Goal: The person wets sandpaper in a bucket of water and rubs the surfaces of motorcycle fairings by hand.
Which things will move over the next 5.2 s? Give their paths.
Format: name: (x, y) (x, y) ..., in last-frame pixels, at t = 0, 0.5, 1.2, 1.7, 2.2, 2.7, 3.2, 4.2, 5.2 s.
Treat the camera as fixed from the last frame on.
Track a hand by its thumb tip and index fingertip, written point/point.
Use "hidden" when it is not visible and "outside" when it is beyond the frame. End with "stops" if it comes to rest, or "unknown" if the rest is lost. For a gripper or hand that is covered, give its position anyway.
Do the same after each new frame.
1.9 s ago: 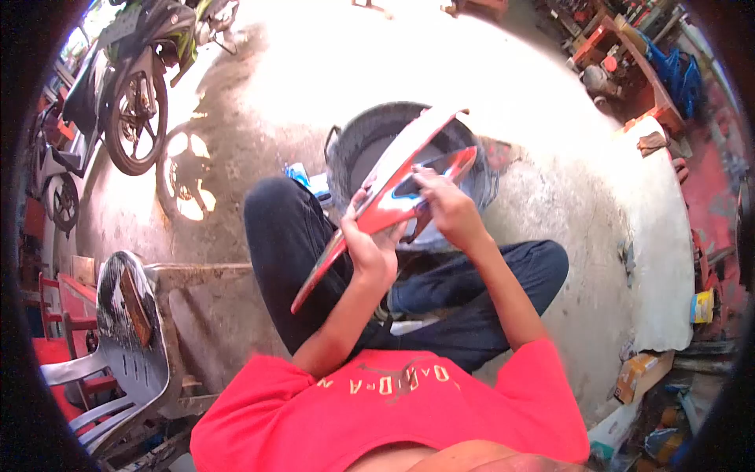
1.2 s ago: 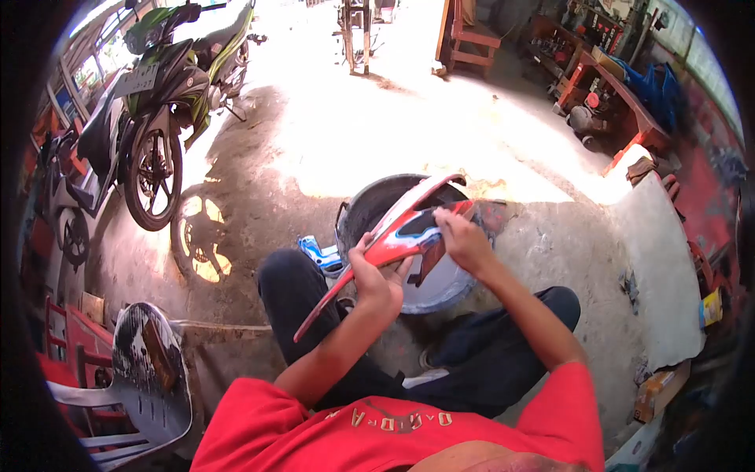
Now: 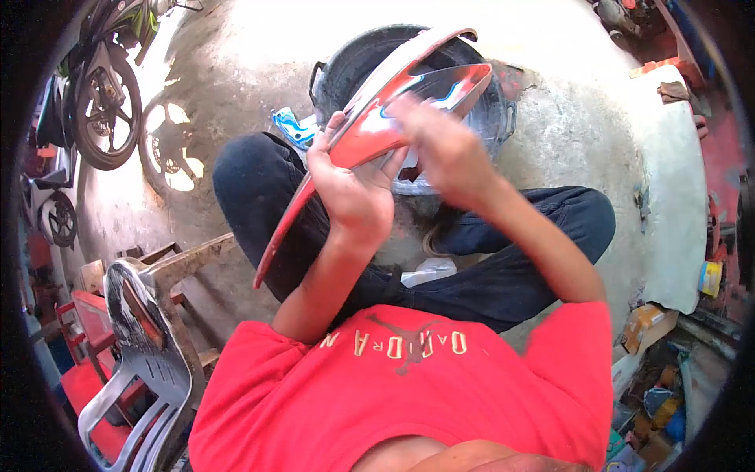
small dark piece of sandpaper: hidden hidden hidden (425, 86) (361, 163) (354, 160) (345, 157) hidden (486, 73)
left hand: (317, 134)/(343, 113) (323, 137)/(350, 115) (332, 141)/(357, 117) (326, 141)/(355, 119) (318, 143)/(344, 119) (327, 139)/(354, 118) (321, 141)/(347, 117) (314, 140)/(351, 118) (321, 138)/(341, 120)
right hand: (414, 139)/(395, 116) (410, 151)/(394, 128) (403, 168)/(384, 139) (439, 108)/(422, 87) (410, 164)/(386, 149) (448, 102)/(438, 80) (383, 186)/(361, 166) (405, 164)/(377, 141) (479, 79)/(470, 68)

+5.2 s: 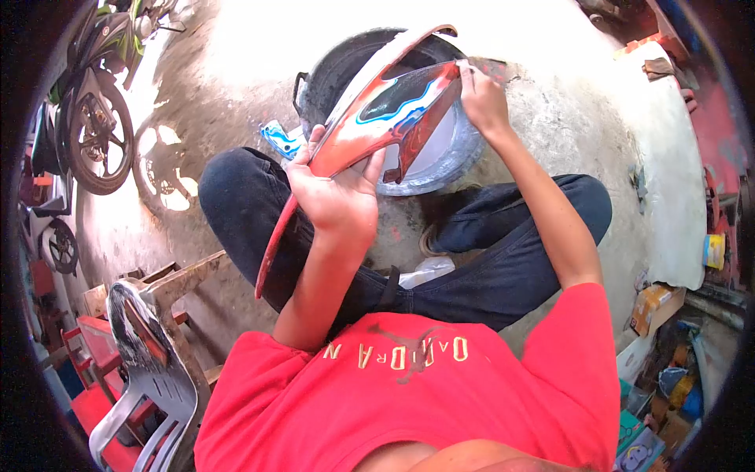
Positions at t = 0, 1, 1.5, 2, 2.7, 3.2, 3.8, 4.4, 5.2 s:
red motorcycle fairing with blue and black decal: (360, 125) (356, 125) (355, 126) (354, 128) (355, 134) (369, 135) (374, 113) (360, 130) (350, 120)
small dark piece of sandpaper: (462, 65) (457, 66) (454, 67) hidden hidden hidden (372, 127) hidden hidden
left hand: (302, 144)/(321, 125) (300, 147)/(319, 125) (302, 143)/(319, 124) (306, 144)/(326, 123) (301, 145)/(339, 118) (304, 138)/(349, 114) (303, 127)/(348, 100) (317, 135)/(337, 111) (307, 135)/(326, 107)
right hand: (456, 72)/(447, 62) (413, 142)/(392, 127) (450, 88)/(443, 73) (393, 128)/(373, 107) (373, 182)/(355, 156) (404, 123)/(390, 103) (417, 145)/(392, 125) (390, 129)/(373, 106) (379, 148)/(364, 111)

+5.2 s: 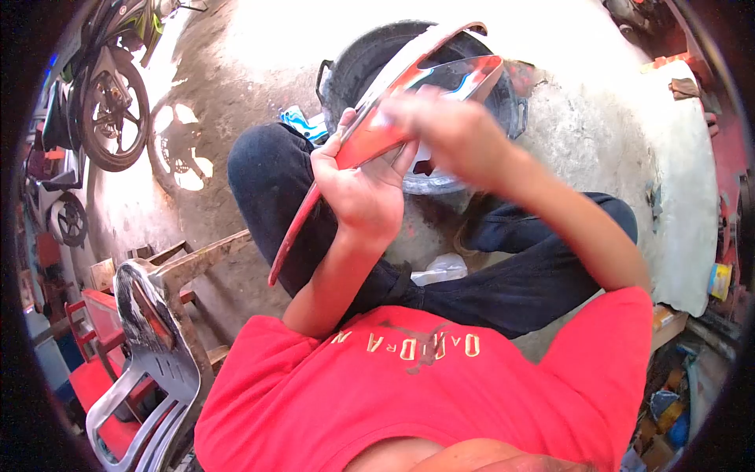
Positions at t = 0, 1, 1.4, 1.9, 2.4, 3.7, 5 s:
small dark piece of sandpaper: hidden (390, 141) (418, 100) hidden hidden hidden hidden
left hand: (332, 133)/(353, 105) (301, 137)/(344, 113) (303, 136)/(350, 112) (304, 134)/(349, 110) (321, 135)/(350, 111) (332, 137)/(357, 110) (333, 139)/(358, 114)
right hand: (405, 152)/(392, 112) (430, 161)/(402, 140) (444, 125)/(421, 107) (459, 115)/(440, 89) (456, 126)/(442, 102) (438, 155)/(420, 129) (475, 102)/(463, 80)

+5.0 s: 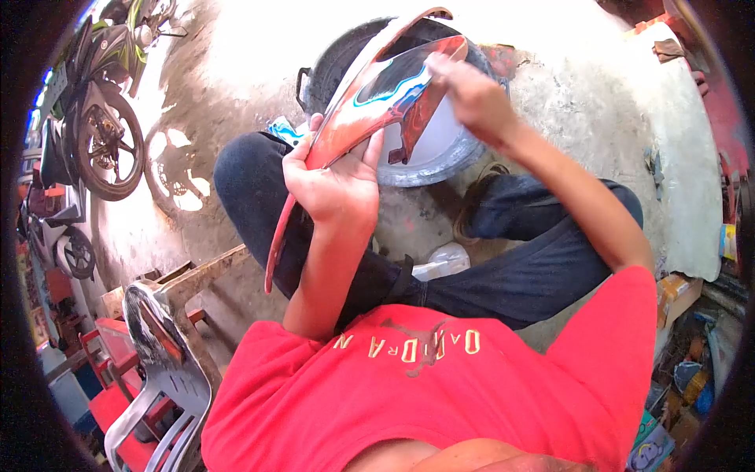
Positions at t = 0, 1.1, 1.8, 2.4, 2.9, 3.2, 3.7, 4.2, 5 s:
small dark piece of sandpaper: hidden hidden (350, 148) (348, 122) (361, 98) (342, 132) hidden hidden (389, 61)
right hand: (445, 83)/(430, 63) (415, 122)/(386, 106) (399, 147)/(365, 132) (392, 146)/(364, 125) (403, 118)/(373, 97) (390, 147)/(353, 135) (398, 105)/(372, 87) (385, 144)/(349, 128) (402, 99)/(383, 73)

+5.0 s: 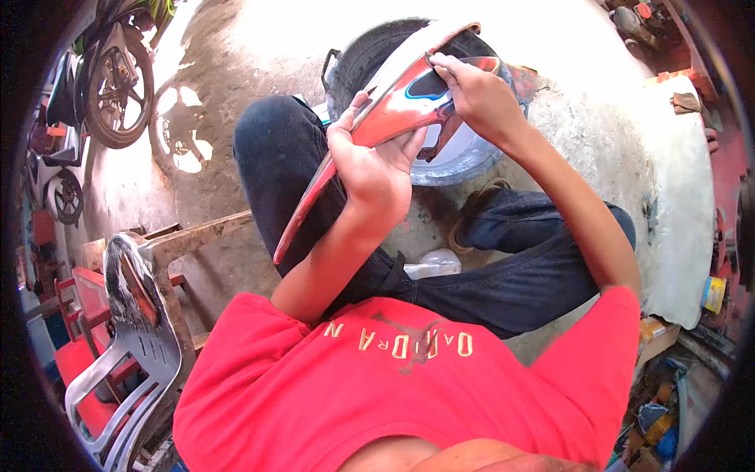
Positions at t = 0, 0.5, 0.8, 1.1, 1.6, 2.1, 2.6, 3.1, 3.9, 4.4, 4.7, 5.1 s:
small dark piece of sandpaper: (432, 58) (382, 120) (379, 121) (375, 122) (369, 124) (436, 57) (356, 129) (440, 67) (394, 98) (358, 125) (349, 126) hidden
left hand: (346, 114)/(376, 93) (329, 111)/(354, 89) (331, 112)/(358, 92) (334, 110)/(361, 89) (330, 115)/(355, 95) (340, 114)/(363, 94) (335, 113)/(361, 88) (332, 112)/(358, 90) (341, 110)/(365, 91) (342, 111)/(365, 89) (332, 114)/(354, 98) (328, 114)/(355, 94)
right hand: (436, 97)/(424, 69) (418, 148)/(394, 124) (446, 110)/(427, 84) (445, 99)/(429, 74) (415, 145)/(382, 126) (444, 88)/(427, 67) (395, 150)/(366, 127) (460, 93)/(441, 70) (445, 101)/(427, 74) (407, 150)/(372, 124) (391, 151)/(363, 120) (414, 135)/(382, 113)

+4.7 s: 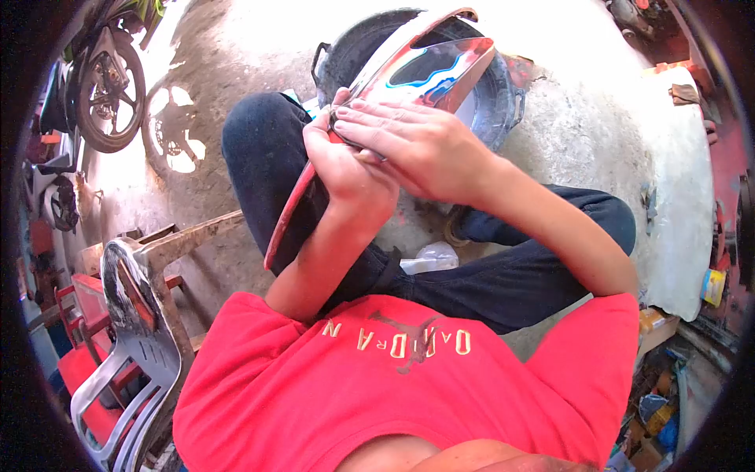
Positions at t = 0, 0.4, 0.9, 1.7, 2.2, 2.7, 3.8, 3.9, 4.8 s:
small dark piece of sandpaper: (336, 123) hidden hidden (350, 130) (405, 51) hidden (346, 132) (381, 88) hidden
left hand: (319, 110)/(342, 93) (316, 110)/(343, 88) (318, 105)/(347, 86) (318, 107)/(347, 87) (325, 105)/(356, 85) (322, 109)/(350, 88) stops
right hand: (380, 147)/(350, 116) (404, 129)/(370, 109) (453, 89)/(433, 66) (407, 150)/(364, 131) (420, 97)/(401, 61) (399, 129)/(368, 102) (401, 139)/(368, 121) (414, 110)/(388, 87) (422, 115)/(398, 86)

